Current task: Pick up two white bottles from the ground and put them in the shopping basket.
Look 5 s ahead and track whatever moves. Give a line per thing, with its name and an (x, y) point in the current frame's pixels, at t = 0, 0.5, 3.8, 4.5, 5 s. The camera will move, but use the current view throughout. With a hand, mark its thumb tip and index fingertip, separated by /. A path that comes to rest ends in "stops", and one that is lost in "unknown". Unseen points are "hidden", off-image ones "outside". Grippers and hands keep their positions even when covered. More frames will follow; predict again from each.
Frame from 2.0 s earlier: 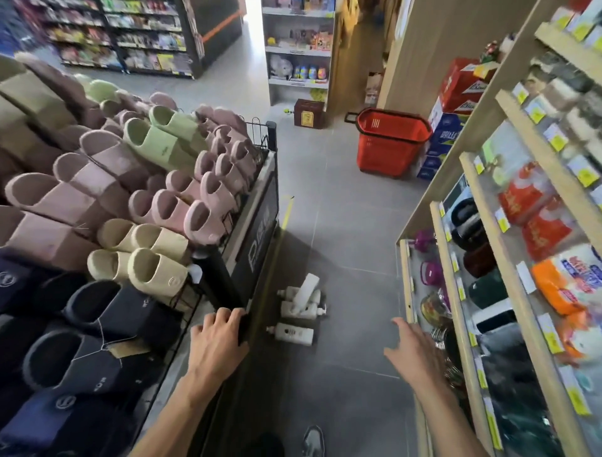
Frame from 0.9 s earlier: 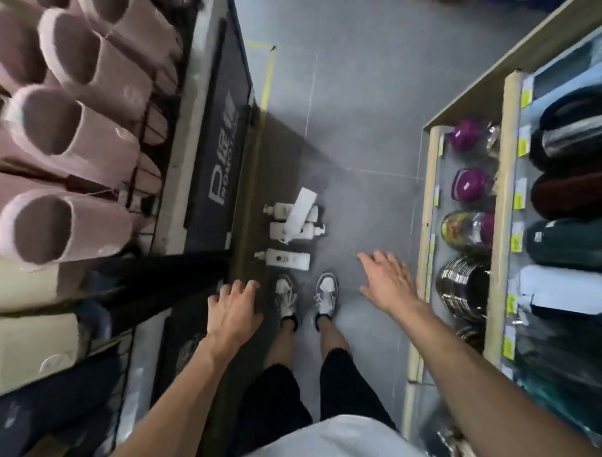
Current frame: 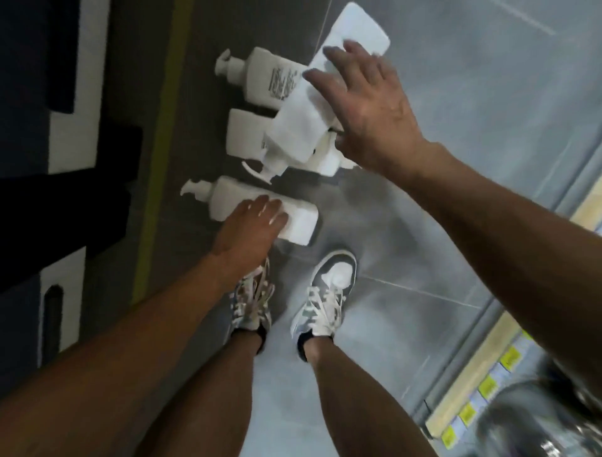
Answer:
white pump bottle: (261, 210) (264, 209) hidden outside outside
white pump bottle: (325, 90) (321, 90) hidden hidden outside
left hand: (259, 241)/(277, 217) (258, 236)/(280, 193) unknown
right hand: (346, 134)/(321, 70) (328, 95)/(292, 69) unknown

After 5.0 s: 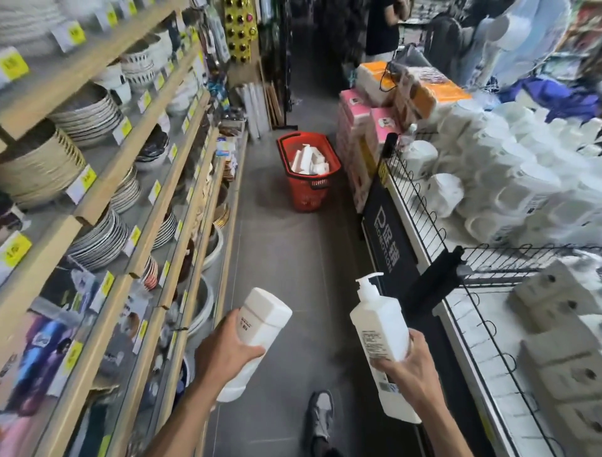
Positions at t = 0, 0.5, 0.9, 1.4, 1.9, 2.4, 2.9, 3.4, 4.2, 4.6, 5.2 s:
white pump bottle: (251, 343) (272, 247) (260, 201) (251, 159) (259, 133) (252, 112) (259, 91) (272, 81) (283, 75) (293, 95) (305, 129)
white pump bottle: (386, 356) (378, 256) (349, 213) (331, 170) (323, 135) (313, 120) (309, 99) (316, 90) (310, 88) (309, 106) (312, 142)
left hand: (266, 348)/(244, 312) (283, 254)/(263, 237) (271, 208)/(256, 197) (261, 166)/(249, 157) (266, 140)/(256, 131) (260, 117)/(250, 113) (266, 97)/(258, 93) (278, 88)/(270, 82) (286, 83)/(284, 78) (295, 102)/(293, 99) (306, 135)/(305, 131)
right hand: (373, 361)/(398, 332) (366, 262)/(385, 244) (339, 220)/(355, 203) (321, 174)/(338, 164) (317, 140)/(327, 128) (307, 125)/(318, 114) (303, 102)/(314, 96) (309, 90)/(322, 89) (303, 88)/(317, 88) (303, 107)/(315, 104) (306, 140)/(315, 145)

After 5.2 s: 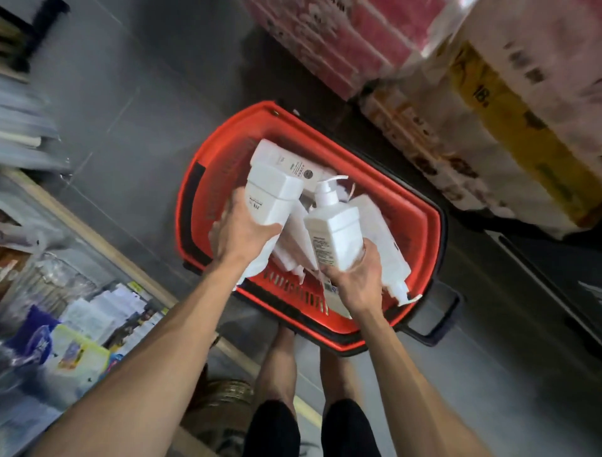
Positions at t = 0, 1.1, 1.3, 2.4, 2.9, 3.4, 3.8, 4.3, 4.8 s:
left hand: (282, 225)/(249, 196) (284, 257)/(281, 214) (309, 318)/(322, 255) outside outside outside outside outside outside
right hand: (317, 266)/(351, 243) (356, 288)/(372, 255) (390, 347)/(414, 290) outside outside outside outside outside outside

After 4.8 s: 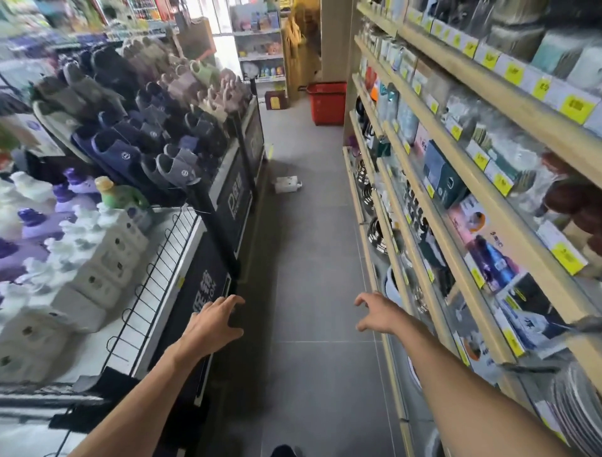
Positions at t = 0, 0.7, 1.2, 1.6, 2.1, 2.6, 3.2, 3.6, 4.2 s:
left hand: (242, 329)/(243, 298) (263, 223)/(266, 203) (276, 193)/(279, 176) (277, 166)/(277, 151) (277, 136)/(278, 123) (278, 123)/(280, 113) (283, 107)/(284, 97) (283, 100)/(281, 93) (281, 100)/(278, 95)
right hand: (358, 329)/(355, 305) (331, 227)/(332, 209) (339, 192)/(339, 182) (336, 164)/(335, 155) (328, 138)/(326, 129) (324, 123)/(324, 115) (325, 104)/(323, 98) (315, 97)/(314, 92) (307, 93)/(306, 90)

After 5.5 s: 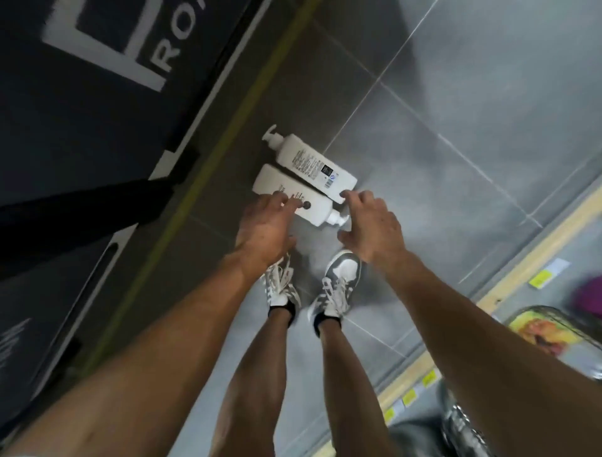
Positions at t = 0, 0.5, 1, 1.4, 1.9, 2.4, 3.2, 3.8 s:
white pump bottle: (294, 196) (292, 198) (242, 254) outside hidden hidden hidden hidden
white pump bottle: (314, 168) (314, 165) (385, 198) outside hidden hidden hidden hidden
left hand: (294, 237)/(297, 200) (292, 201)/(301, 184) (267, 273)/(236, 239) outside unknown
right hand: (339, 236)/(344, 197) (304, 177)/(315, 152) (368, 230)/(400, 189) outside unknown

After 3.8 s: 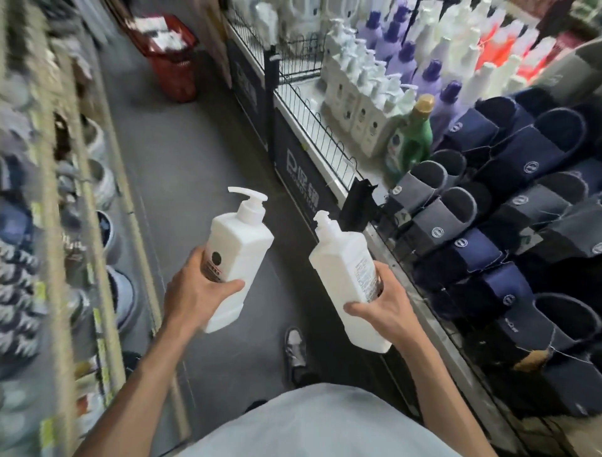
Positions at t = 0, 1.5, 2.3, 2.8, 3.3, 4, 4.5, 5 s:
white pump bottle: (230, 269) (121, 122) (109, 79) (86, 53) (63, 18) outside outside outside
white pump bottle: (352, 287) (203, 114) (172, 65) (152, 50) (137, 23) outside outside outside
left hand: (243, 284)/(217, 258) (132, 125)/(113, 122) (119, 83)/(102, 77) (95, 55)/(80, 50) (71, 22)/(56, 17) outside outside outside
right hand: (343, 309)/(361, 268) (202, 122)/(205, 104) (169, 71)/(176, 61) (143, 49)/(158, 44) (127, 21)/(142, 20) outside/(127, 1) outside outside

